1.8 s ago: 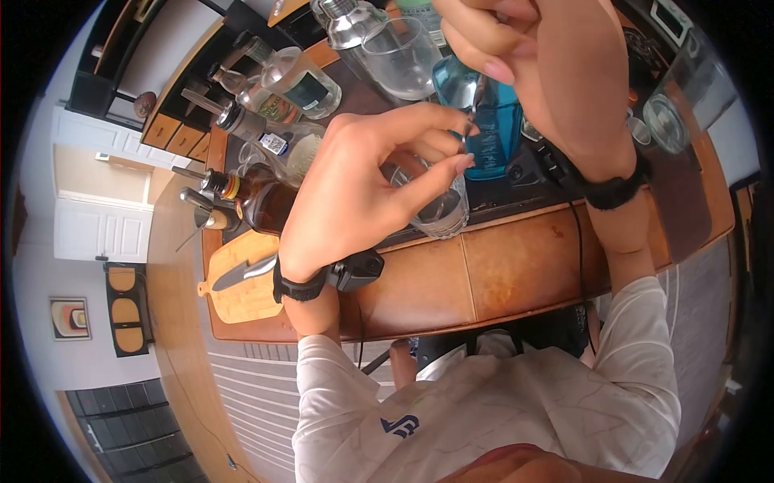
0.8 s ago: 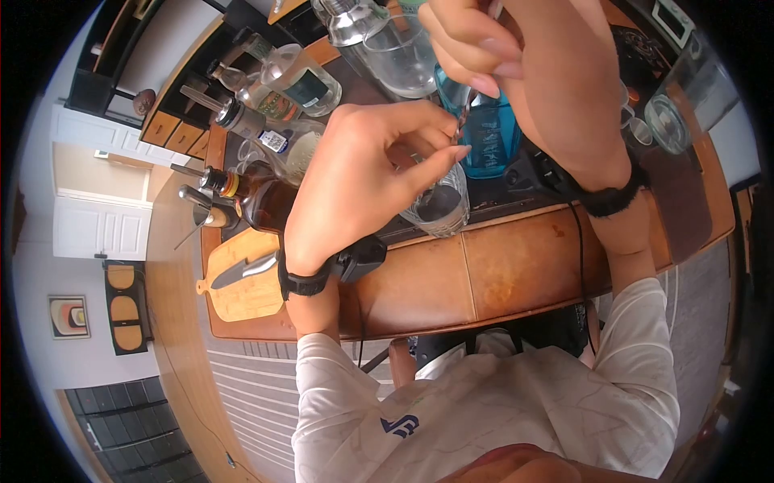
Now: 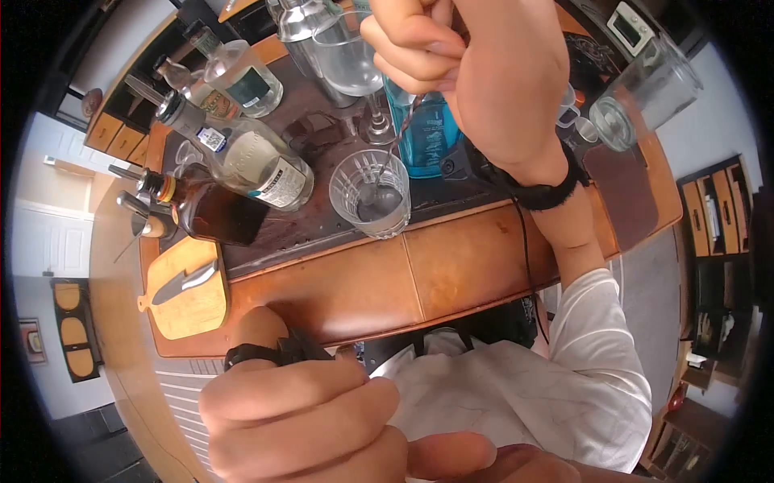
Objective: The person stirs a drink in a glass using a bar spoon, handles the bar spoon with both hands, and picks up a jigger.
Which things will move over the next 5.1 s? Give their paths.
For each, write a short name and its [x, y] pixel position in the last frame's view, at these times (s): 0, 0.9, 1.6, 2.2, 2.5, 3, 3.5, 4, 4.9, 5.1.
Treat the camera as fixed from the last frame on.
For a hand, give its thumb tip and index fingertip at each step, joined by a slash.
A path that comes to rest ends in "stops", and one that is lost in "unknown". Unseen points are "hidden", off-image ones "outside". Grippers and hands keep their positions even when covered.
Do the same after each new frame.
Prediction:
metal bar spoon with fork end: [411, 111] outside outside outside outside outside outside outside [401, 23] [401, 23]
left hand: [484, 434]/[376, 480] [419, 443]/[343, 428] [392, 214]/[289, 1] [443, 229]/[289, 13] [440, 270]/[320, 6] [452, 254]/outside [467, 240]/[317, 17] [466, 216]/outside [480, 196]/outside [481, 207]/[380, 17]
right hand: outside outside outside/[285, 97] outside/[317, 96] [398, 62]/[329, 99] [364, 118]/[306, 55] [299, 43]/[258, 30] outside/[311, 65] outside/[325, 80] outside/[364, 86]

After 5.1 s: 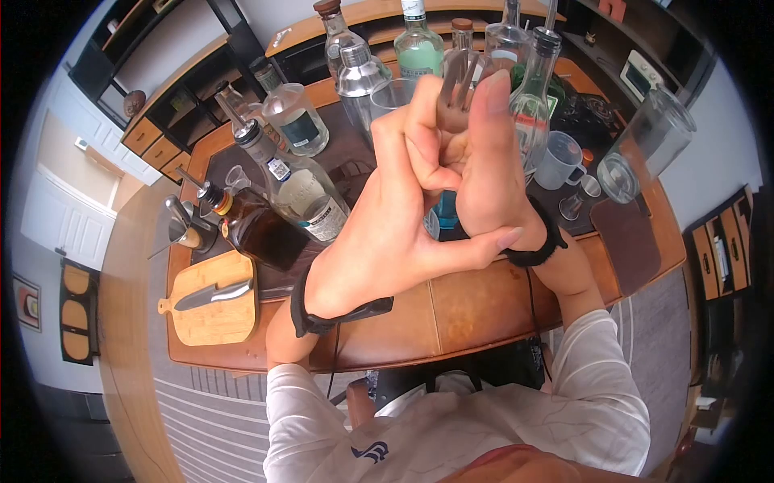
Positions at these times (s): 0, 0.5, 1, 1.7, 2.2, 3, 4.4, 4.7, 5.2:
metal bar spoon with fork end: [453, 116] [453, 118] [454, 126] [459, 124] [462, 131] [449, 117] [455, 129] [459, 133] [466, 146]
left hand: [496, 244]/[438, 106] [493, 250]/[433, 92] [496, 262]/[430, 114] [509, 260]/[432, 113] [496, 272]/[444, 99] [493, 248]/[439, 114] [508, 272]/[450, 147] [506, 264]/[451, 138] [498, 278]/[465, 121]
right hand: [492, 71]/[428, 155] [502, 68]/[437, 157] [487, 81]/[430, 170] [527, 72]/[440, 167] [521, 68]/[452, 176] [484, 47]/[414, 156] [536, 50]/[432, 168] [532, 53]/[416, 179] [600, 93]/[477, 195]

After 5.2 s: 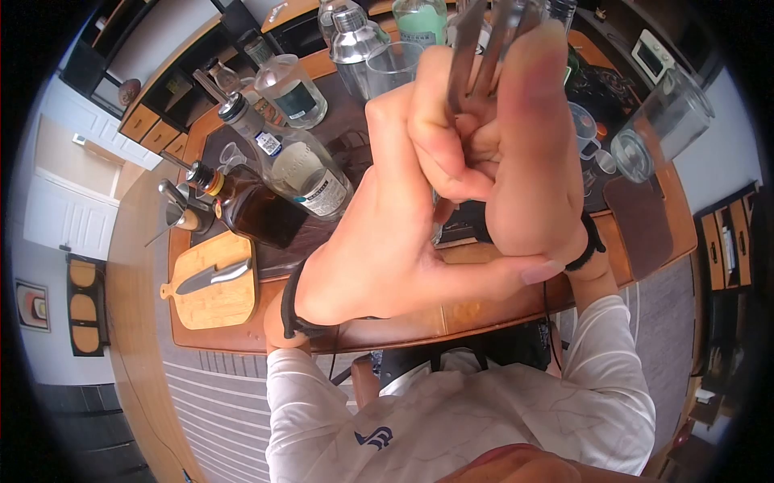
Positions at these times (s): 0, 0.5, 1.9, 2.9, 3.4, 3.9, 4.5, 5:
metal bar spoon with fork end: [475, 109] [472, 97] [485, 111] [494, 116] [489, 114] [473, 96] [367, 66] [338, 125]
left hand: [510, 263]/[473, 78] [510, 253]/[451, 78] [518, 272]/[471, 112] [529, 283]/[454, 100] [518, 272]/[460, 108] [516, 246]/[439, 78] [492, 160]/[394, 45] [367, 81]/[378, 164]
right hand: [639, 55]/[489, 168] [624, 37]/[462, 155] [657, 86]/[478, 173] [614, 63]/[476, 162] [628, 50]/[459, 156] [630, 37]/[448, 151] [386, 70]/[377, 14] [347, 167]/[310, 130]

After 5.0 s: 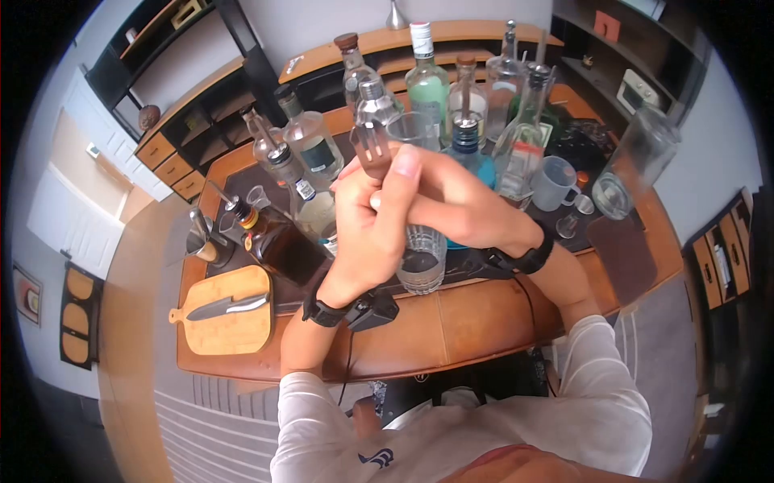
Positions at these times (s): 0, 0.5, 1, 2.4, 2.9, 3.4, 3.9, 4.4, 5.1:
metal bar spoon with fork end: [380, 179] [381, 176] [393, 172] [411, 174] [416, 172] [407, 162] [406, 175] [384, 191] [395, 196]
left hand: [405, 152]/[405, 207] [394, 135]/[386, 182] [406, 137]/[398, 192] [432, 156]/[405, 209] [437, 151]/[415, 203] [427, 143]/[417, 190] [430, 200]/[427, 200] [398, 206]/[405, 220] [429, 225]/[426, 241]
right hand: [382, 209]/[357, 180] [529, 239]/[524, 214] [572, 324]/[570, 292] [508, 253]/[530, 261] [510, 251]/[528, 257] [508, 246]/[525, 255] stops

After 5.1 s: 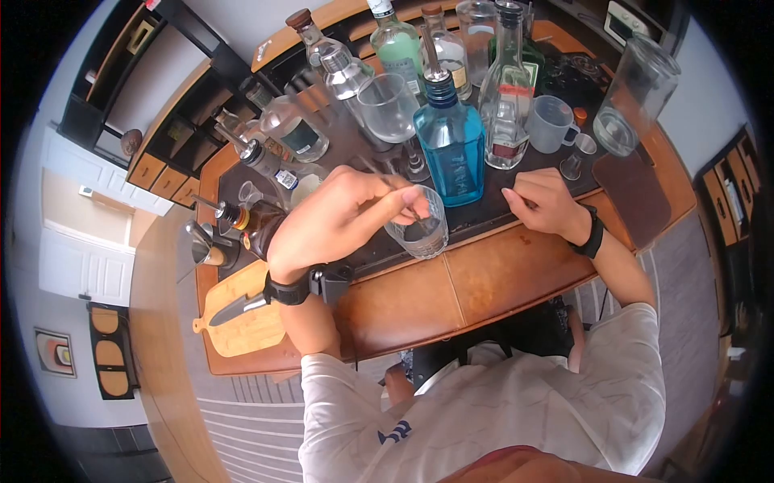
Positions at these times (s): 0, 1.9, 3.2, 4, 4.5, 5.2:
metal bar spoon with fork end: [373, 170] [380, 147] [382, 148] [376, 153] [341, 152] [352, 150]
left hand: [414, 195]/[416, 209] [430, 186]/[413, 196] [405, 179]/[373, 201] [414, 170]/[387, 203] [381, 151]/[364, 194] [390, 167]/[367, 198]

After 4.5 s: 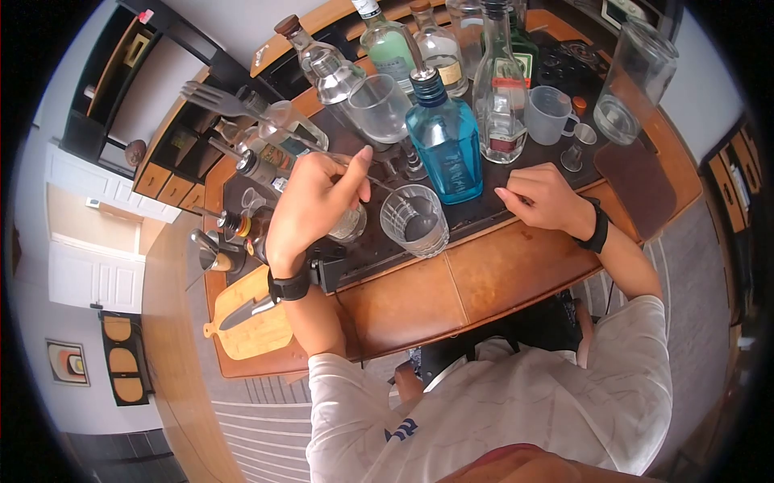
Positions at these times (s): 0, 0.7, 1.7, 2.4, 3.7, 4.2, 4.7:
metal bar spoon with fork end: [333, 157] [345, 154] [313, 161] [312, 168] [367, 158] [382, 158] [372, 161]
left hand: [372, 154]/[359, 198] [384, 169]/[364, 201] [334, 144]/[336, 192] [350, 160]/[342, 197] [391, 176]/[382, 184] [394, 183]/[389, 188] [379, 170]/[364, 175]

